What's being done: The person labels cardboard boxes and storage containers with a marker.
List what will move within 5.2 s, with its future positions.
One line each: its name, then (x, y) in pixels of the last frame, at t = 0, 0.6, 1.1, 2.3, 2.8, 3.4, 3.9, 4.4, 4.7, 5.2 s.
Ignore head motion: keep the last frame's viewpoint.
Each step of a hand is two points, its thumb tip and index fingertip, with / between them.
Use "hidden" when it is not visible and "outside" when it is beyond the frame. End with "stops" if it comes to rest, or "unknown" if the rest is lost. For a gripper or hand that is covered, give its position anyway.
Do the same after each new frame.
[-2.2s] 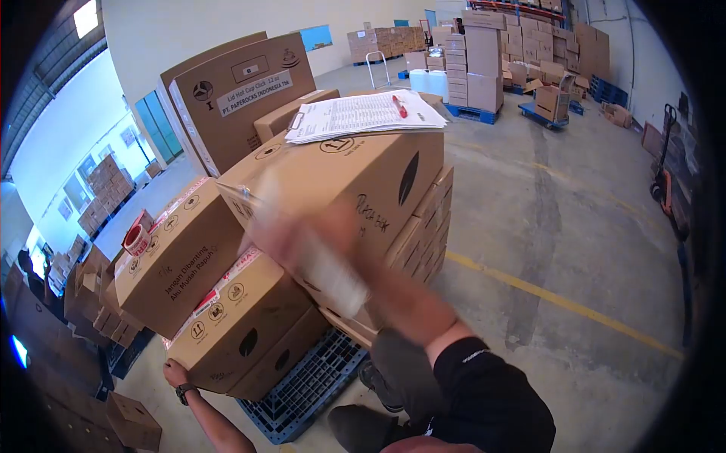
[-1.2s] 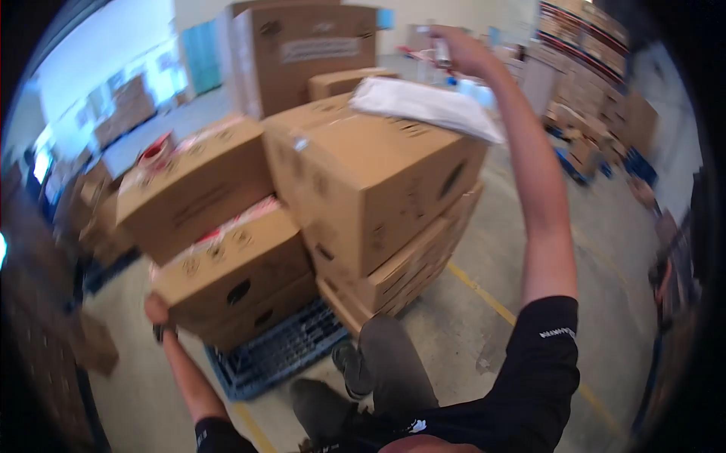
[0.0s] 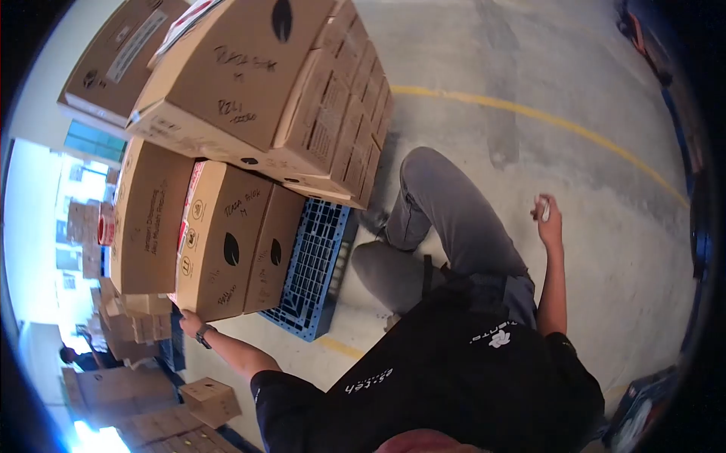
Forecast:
white marker pen: (544, 210) (508, 170) (501, 159) hidden (571, 80) outside outside outside outside outside
left hand: (180, 307)/(187, 317) (181, 310)/(188, 322) (164, 285)/(170, 289) unknown
right hand: (535, 203)/(538, 198) (502, 158)/(499, 157) (493, 146)/(494, 140) unknown

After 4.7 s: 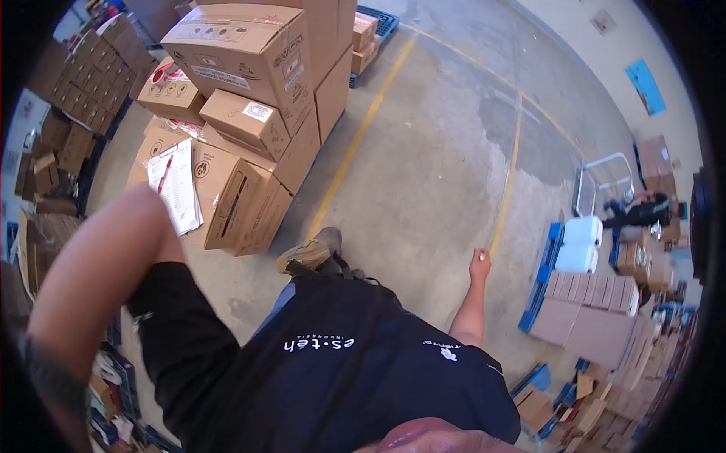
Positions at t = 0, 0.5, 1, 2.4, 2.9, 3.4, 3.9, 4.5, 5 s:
white marker pen: (482, 256) (424, 185) (438, 107) (357, 24) (355, 98) (341, 97) (342, 109) hidden hidden
right hand: (474, 248)/(475, 251) (420, 177)/(424, 177) (430, 99)/(427, 101) (346, 12)/(343, 15) (349, 90)/(347, 91) (334, 89)/(333, 90) (337, 102)/(334, 101) unknown

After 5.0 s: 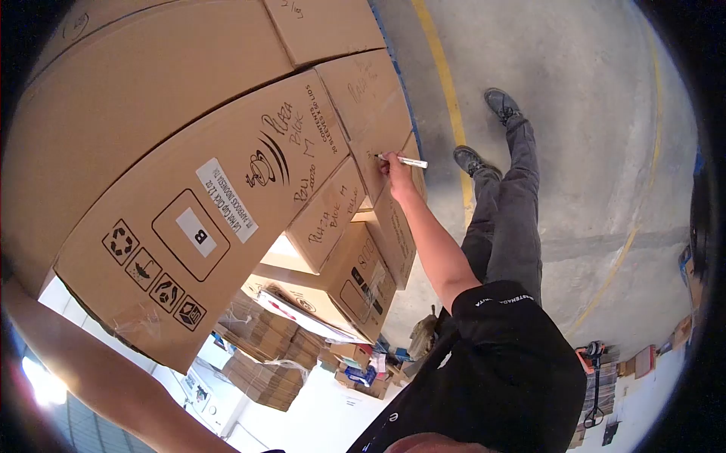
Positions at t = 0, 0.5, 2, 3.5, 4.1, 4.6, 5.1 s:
white marker pen: hidden (405, 159) (242, 434) (149, 429) (230, 253) (231, 244) (320, 322)

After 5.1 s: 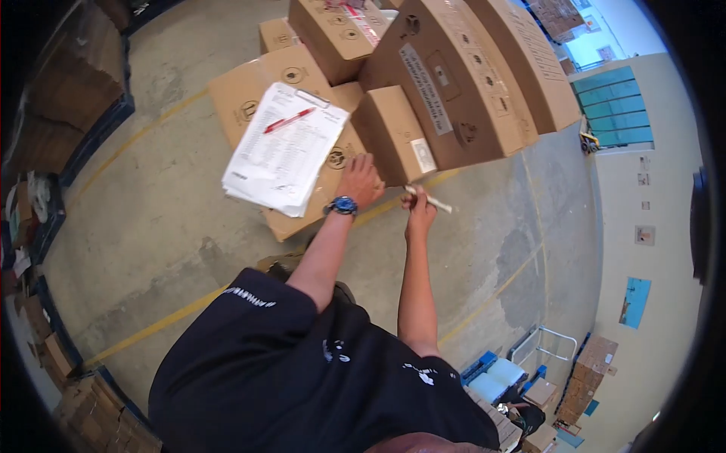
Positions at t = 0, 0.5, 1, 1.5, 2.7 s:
white marker pen: (429, 199) (356, 347) (256, 371) (173, 182) (242, 237)
black marker cap: hidden (344, 264) (281, 151) (240, 68) hidden
left hand: (383, 185)/(369, 168) (351, 268)/(342, 261) (187, 137)/(179, 152) (244, 75)/(242, 67) (234, 105)/(238, 89)
right hand: (420, 188)/(412, 186) (354, 333)/(353, 329) (255, 358)/(251, 359) (175, 176)/(181, 166) (246, 223)/(251, 225)

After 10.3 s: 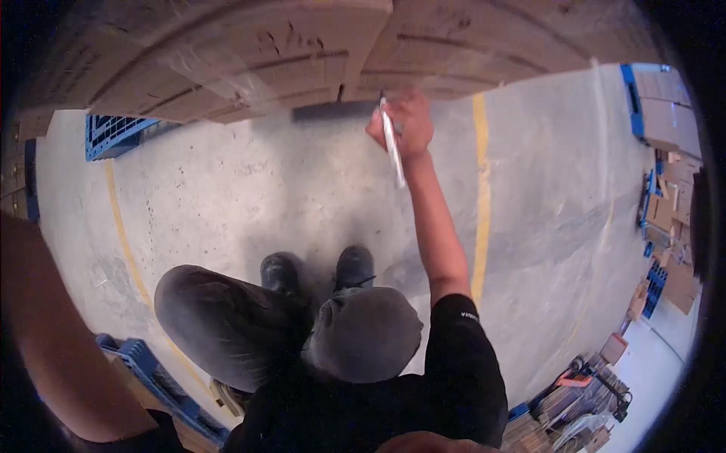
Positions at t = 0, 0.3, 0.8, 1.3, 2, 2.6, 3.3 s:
white marker pen: (391, 143) (387, 133) (390, 132) (387, 138) (331, 138) (330, 136) (347, 182)
left hand: outside outside (270, 19)/(260, 4) (267, 30)/(255, 16) (261, 41)/(244, 26) (263, 40)/(241, 25) (162, 4)/(151, 3)
right hand: (376, 110)/(387, 109) (375, 98)/(383, 99) (375, 98)/(381, 97) (366, 105)/(376, 109) (316, 109)/(319, 104) (316, 113)/(318, 107) (317, 150)/(323, 150)

